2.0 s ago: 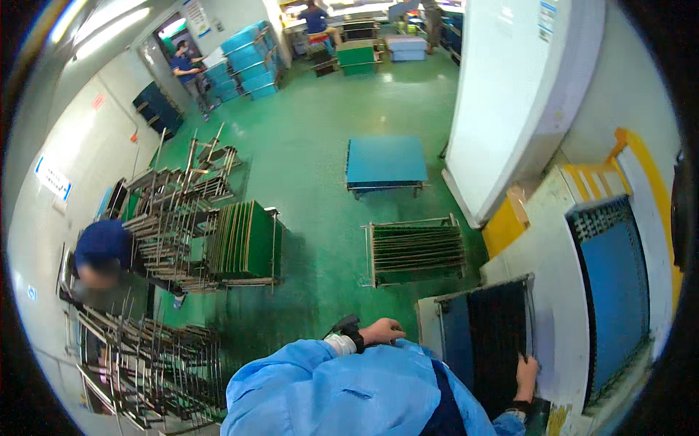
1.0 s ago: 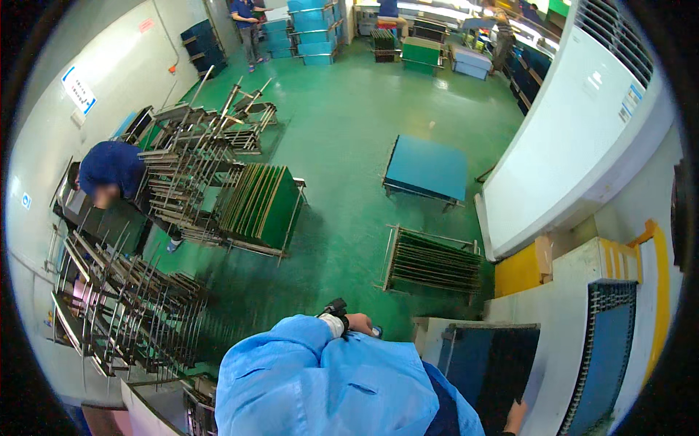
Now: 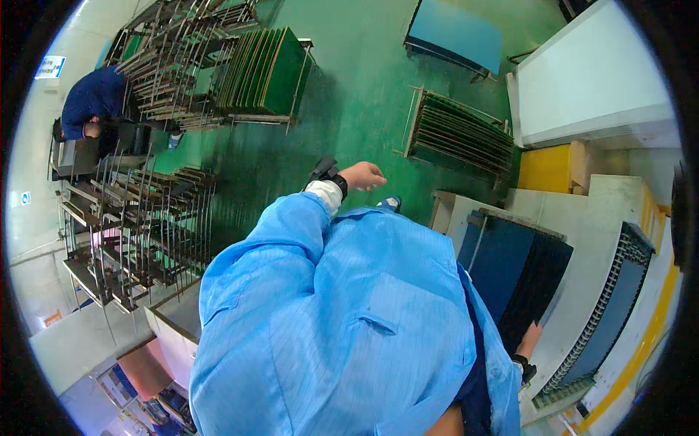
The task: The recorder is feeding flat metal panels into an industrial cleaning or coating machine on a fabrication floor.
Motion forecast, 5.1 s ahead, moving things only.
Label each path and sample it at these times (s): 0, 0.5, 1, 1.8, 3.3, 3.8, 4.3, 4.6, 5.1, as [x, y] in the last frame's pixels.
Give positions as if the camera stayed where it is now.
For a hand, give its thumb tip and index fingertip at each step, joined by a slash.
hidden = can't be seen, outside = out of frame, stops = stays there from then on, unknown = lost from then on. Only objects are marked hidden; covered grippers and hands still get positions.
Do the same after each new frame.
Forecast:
blue flat metal panel: [546, 292] [546, 292] [546, 292] [546, 292] [546, 292] [546, 292] [541, 286] [539, 290] [575, 350]
left hand: [384, 181]/[380, 181] [390, 156]/[391, 160] [402, 165]/[402, 168] [376, 198]/[375, 195] [445, 243]/[445, 236] [442, 253]/[440, 245] [349, 252]/[412, 247] [354, 252]/[414, 242] [374, 245]/[421, 244]
right hand: [532, 318]/[531, 318] [530, 322]/[532, 321] [529, 323]/[531, 322] [531, 324]/[533, 322] [528, 312]/[532, 307] [531, 316]/[538, 315] [520, 309]/[524, 309] [521, 314]/[529, 311] [562, 386]/[569, 386]

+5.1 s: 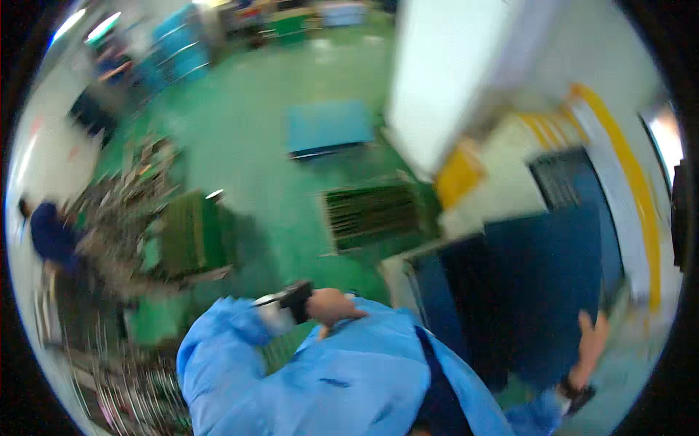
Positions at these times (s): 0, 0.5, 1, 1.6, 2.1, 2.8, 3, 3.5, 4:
blue flat metal panel: [546, 292] [625, 263] [585, 263] [577, 249] [578, 250] [589, 255] [589, 253] [581, 253] [581, 240]
left hand: [322, 336]/[362, 316] [330, 323]/[372, 313] [332, 333]/[365, 315] [363, 322]/[372, 316] [366, 317]/[366, 315] [366, 313]/[366, 313] [367, 315]/[368, 315] [362, 321]/[362, 319] [366, 323]/[366, 323]
right hand: [583, 318]/[594, 310] [615, 336]/[615, 330] [558, 301]/[555, 301] [555, 288]/[551, 285] [543, 288]/[546, 286] [557, 285]/[552, 282] [557, 284]/[550, 281] [560, 280]/[552, 278] [558, 276]/[551, 274]

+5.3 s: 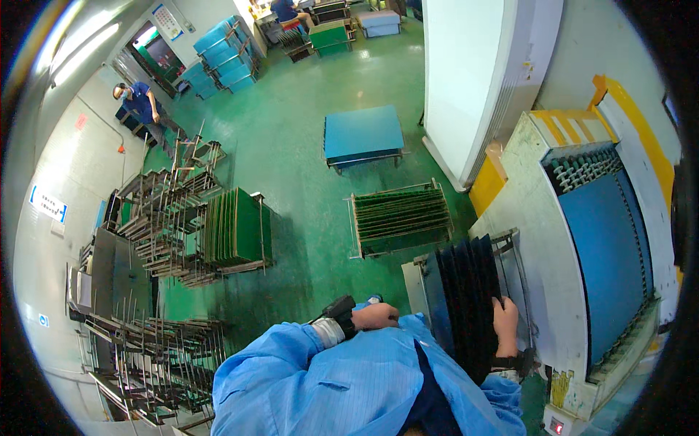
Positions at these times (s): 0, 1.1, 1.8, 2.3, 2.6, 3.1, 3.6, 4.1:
left hand: [397, 326]/[393, 323] [361, 301]/[357, 298] [354, 287]/[352, 289] [345, 266]/[347, 270] [335, 247]/[340, 250] [304, 220]/[313, 218] [229, 161]/[235, 155] [237, 109]/[237, 113]
right hand: [495, 300]/[498, 298] [515, 317]/[515, 313] [521, 318]/[520, 315] [516, 317]/[515, 314] [517, 317]/[515, 314] [519, 318]/[518, 315] [519, 309]/[519, 306] [310, 258]/[299, 241]

